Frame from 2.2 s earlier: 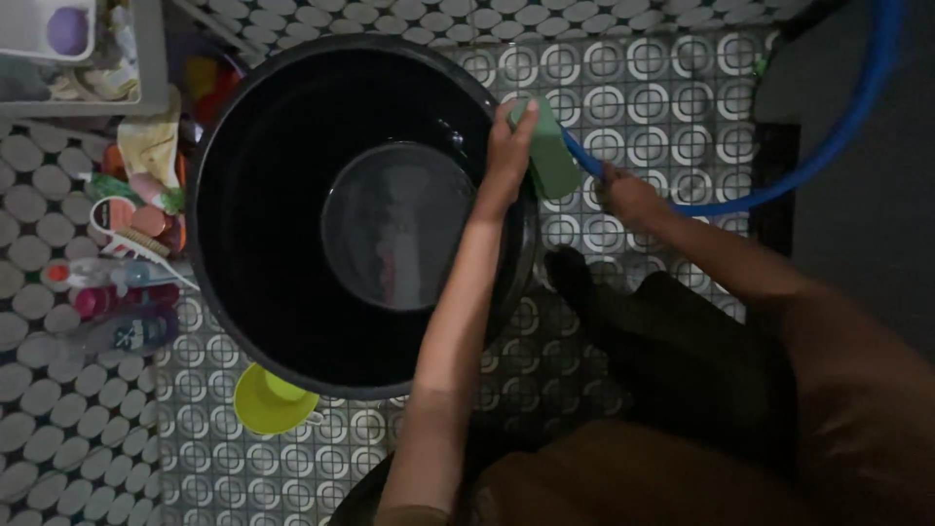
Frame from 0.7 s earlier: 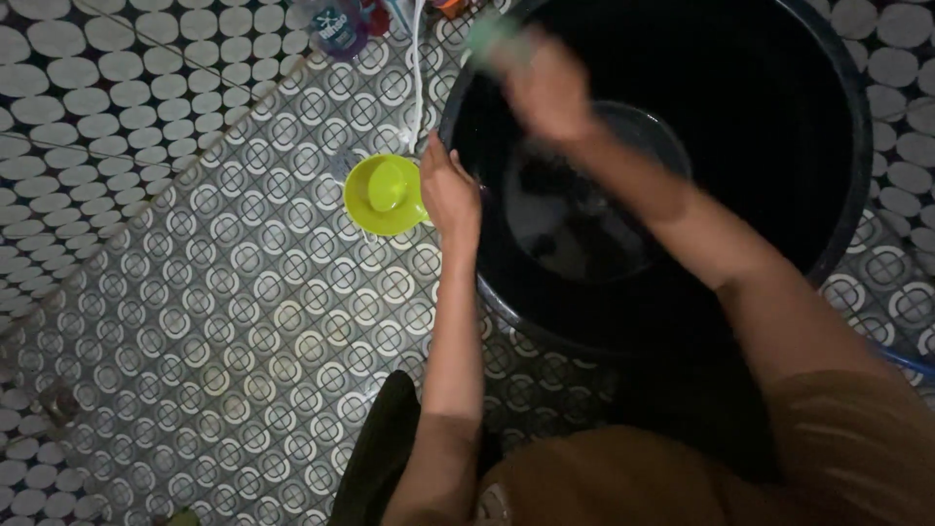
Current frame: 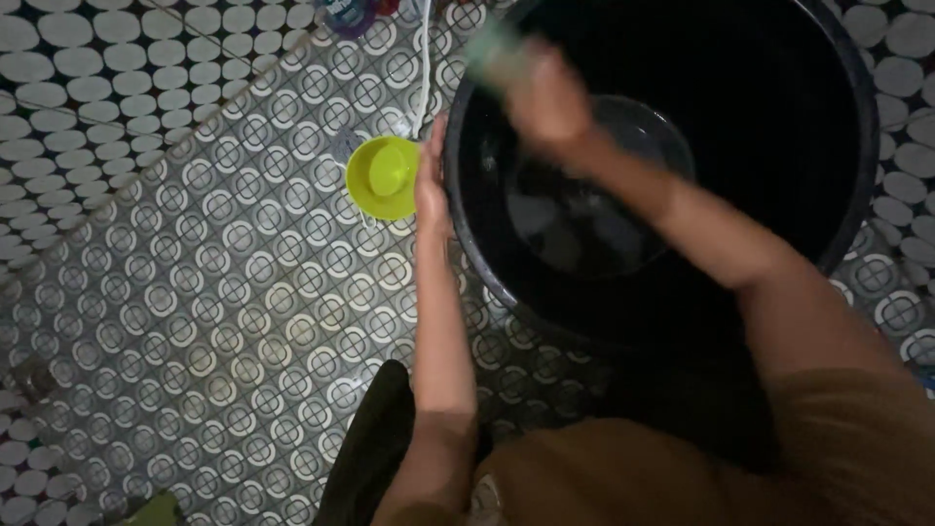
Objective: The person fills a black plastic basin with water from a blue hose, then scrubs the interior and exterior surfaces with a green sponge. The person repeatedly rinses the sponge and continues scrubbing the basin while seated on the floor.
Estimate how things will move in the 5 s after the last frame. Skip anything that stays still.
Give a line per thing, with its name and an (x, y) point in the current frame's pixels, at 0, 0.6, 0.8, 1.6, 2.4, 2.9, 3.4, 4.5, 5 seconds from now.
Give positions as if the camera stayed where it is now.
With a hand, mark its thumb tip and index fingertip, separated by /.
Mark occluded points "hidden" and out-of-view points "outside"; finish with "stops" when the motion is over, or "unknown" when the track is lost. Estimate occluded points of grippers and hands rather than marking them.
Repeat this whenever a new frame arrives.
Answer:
black plastic basin: (660, 149) (657, 144) (663, 154) (668, 166) (661, 159) (687, 135) (684, 129) (683, 137) (672, 145)
green scrubbing sponge brush: (497, 58) (455, 158) (466, 156) (488, 249) (600, 340) (792, 287) (806, 257) hidden hidden
left hand: (418, 141)/(444, 117) (370, 178)/(415, 125) (377, 147)/(438, 115) (464, 119)/(460, 95) (469, 117)/(440, 87) (485, 120)/(461, 70) (485, 121)/(457, 74) (479, 127)/(452, 82) (471, 136)/(447, 90)
right hand: (514, 81)/(522, 55) (483, 185)/(458, 156) (492, 192)/(464, 155) (524, 270)/(482, 256) (642, 364)/(597, 357) (780, 323)/(781, 288) (801, 275)/(802, 248) unknown

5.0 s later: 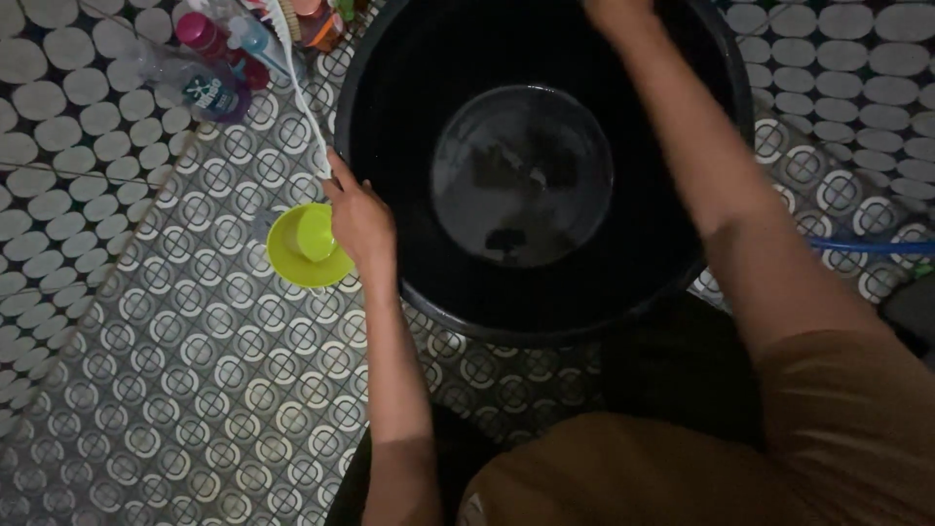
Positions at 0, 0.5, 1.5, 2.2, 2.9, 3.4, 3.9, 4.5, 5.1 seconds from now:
black plastic basin: (544, 153) (539, 146) (528, 110) (539, 111) (544, 117) (544, 123) (560, 131) (557, 132) (545, 130)
green scrubbing sponge brush: hidden hidden outside (374, 164) (396, 82) (381, 150) (390, 191) (409, 219) (534, 261)
left hand: (367, 184)/(324, 151) (365, 190)/(324, 157) (349, 170)/(305, 136) (352, 176)/(304, 139) (338, 159)/(314, 142) (337, 157)/(312, 140) (311, 166)/(335, 150) (316, 162)/(329, 147) (335, 154)/(323, 143)

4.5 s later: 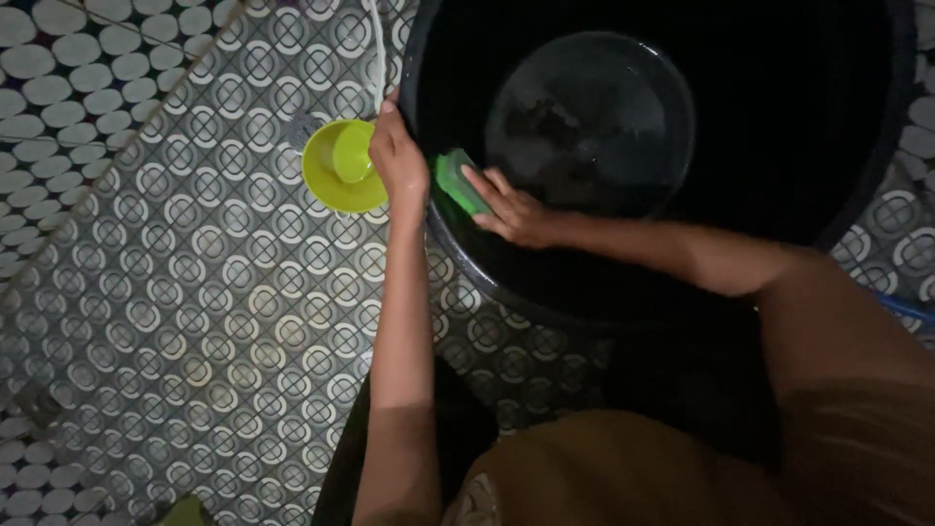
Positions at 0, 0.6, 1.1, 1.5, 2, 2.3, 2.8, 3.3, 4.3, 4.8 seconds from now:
black plastic basin: (654, 120) (643, 116) (635, 120) (625, 114) (627, 121) (631, 123) (655, 46) (650, 46) (660, 38) (657, 40)
green scrubbing sponge brush: (462, 183) (580, 251) (618, 251) (595, 245) (741, 108) (745, 70) outside outside outside (505, 147)
left hand: (383, 102)/(397, 87) (405, 96)/(393, 82) (409, 88)/(390, 74) (418, 89)/(398, 74) (429, 90)/(406, 70) (429, 91)/(407, 71) (419, 51)/(395, 38) (411, 47)/(388, 32) (409, 36)/(383, 19) (413, 36)/(387, 16)
right hand: (472, 210)/(466, 156) (578, 268)/(554, 250) (570, 260)/(562, 236) (598, 256)/(611, 256) (765, 105)/(762, 91) (765, 106)/(771, 89) (718, 90)/(716, 77) outside (643, 11)/outside (521, 154)/(515, 147)

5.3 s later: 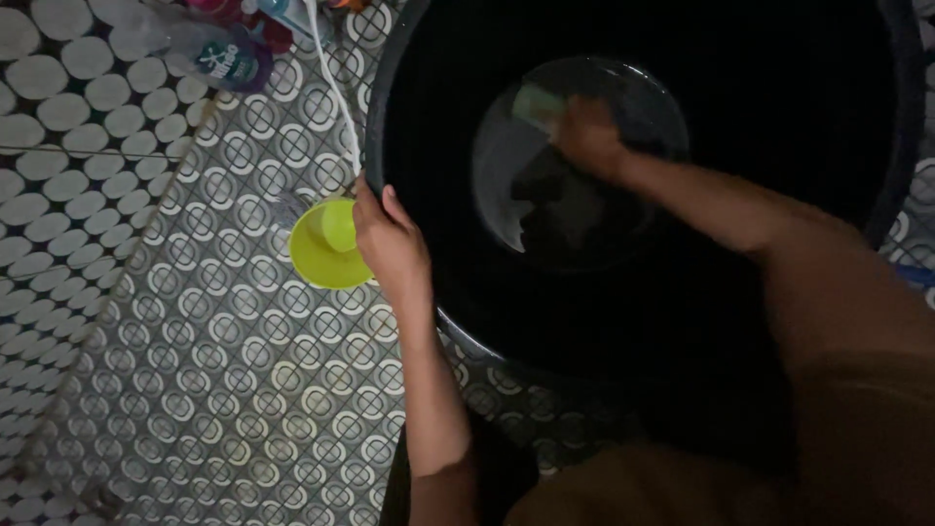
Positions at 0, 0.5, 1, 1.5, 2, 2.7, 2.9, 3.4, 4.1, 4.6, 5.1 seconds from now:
black plastic basin: (636, 158) (637, 162) (630, 167) (617, 172) (620, 176) (632, 177) (630, 172) (631, 155) stops
green scrubbing sponge brush: (539, 107) (523, 136) (546, 212) (642, 121) (555, 238) (497, 229) (532, 259) (466, 181) (432, 138) (425, 172) (430, 115)
left hand: (386, 189)/(359, 173) (386, 186)/(362, 169) (389, 186)/(363, 170) (381, 190)/(357, 175) (381, 193)/(359, 179) (386, 188)/(363, 175) (385, 186)/(362, 172) (382, 182)/(356, 170) (381, 171)/(356, 159) (376, 177)/(352, 163) (373, 175)/(348, 162)
right hand: (545, 141)/(536, 107) (548, 148)/(521, 137) (579, 216)/(570, 194) (640, 183)/(646, 127) (588, 255)/(554, 233) (517, 237)/(491, 219) (550, 274)/(520, 259) (465, 208)/(483, 149) (436, 175)/(448, 110) (435, 208)/(430, 145) (448, 155)/(434, 96)

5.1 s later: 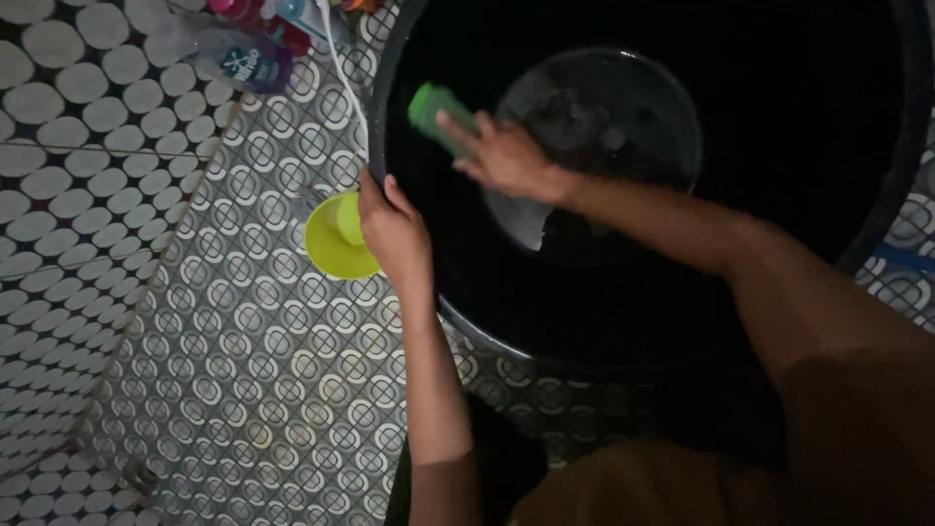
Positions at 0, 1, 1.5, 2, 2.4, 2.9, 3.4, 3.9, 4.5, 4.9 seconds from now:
black plastic basin: (643, 146) (640, 153) (638, 153) (639, 152) (637, 161) (605, 176) (597, 170) (603, 172) (591, 176) (602, 169)
green scrubbing sponge brush: (443, 118) (568, 22) (573, 25) (499, 105) (436, 173) (430, 245) (454, 137) (531, 94) (649, 134) (561, 271)
left hand: (387, 177)/(363, 164) (384, 177)/(363, 165) (386, 176)/(364, 165) (391, 179)/(367, 169) (389, 177)/(364, 163) (375, 209)/(354, 193) (363, 209)/(335, 194) stops
right hand: (460, 157)/(447, 99) (547, 21)/outside (553, 25)/(574, 13) (511, 34)/(527, 28) (449, 215)/(440, 150) (447, 283)/(429, 221) (451, 178)/(467, 122) (548, 131)/(524, 90) (555, 172)/(548, 153) (541, 257)/(534, 247)

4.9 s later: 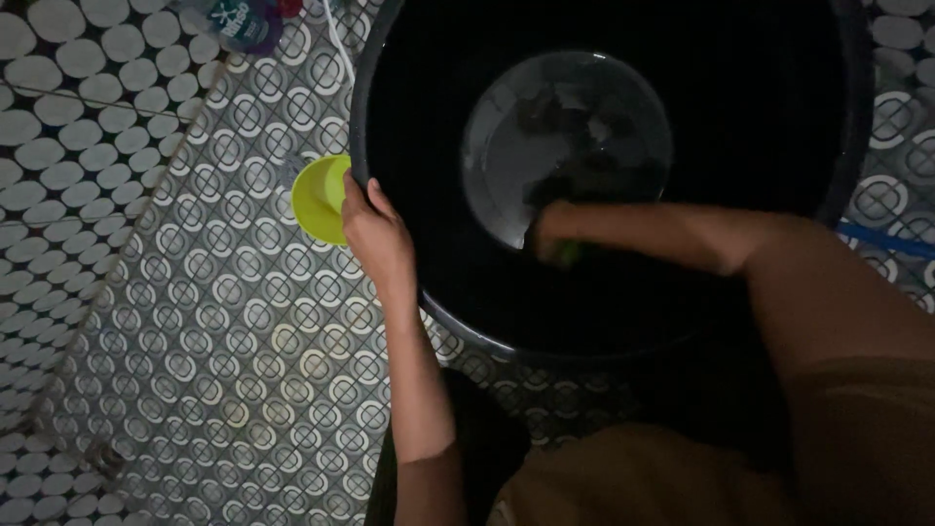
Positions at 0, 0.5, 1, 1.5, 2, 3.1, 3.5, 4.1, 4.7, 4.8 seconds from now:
black plastic basin: (608, 146) (616, 149) (620, 140) (622, 137) (592, 132) (572, 78) (644, 125) (627, 128) (632, 98) (646, 101)
green scrubbing sponge brush: (565, 251) (547, 106) (506, 189) (489, 170) (518, 109) (812, 99) (650, 150) (564, 152) (559, 155) (552, 26)
left hand: (370, 182)/(346, 170) (377, 181)/(354, 168) (378, 178)/(355, 166) (375, 177)/(351, 165) (509, 214)/(466, 169) (709, 254)/(716, 202) (512, 162)/(500, 106) (452, 188)/(437, 126) (427, 178)/(420, 120) (434, 188)/(425, 121)
right hand: (545, 238)/(539, 228) (559, 138)/(540, 113) (532, 212)/(497, 191) (506, 184)/(487, 159) (538, 135)/(526, 96) (845, 168)/(871, 32) (685, 228)/(682, 131) (591, 227)/(566, 166) (569, 227)/(551, 157) (559, 115)/(551, 10)

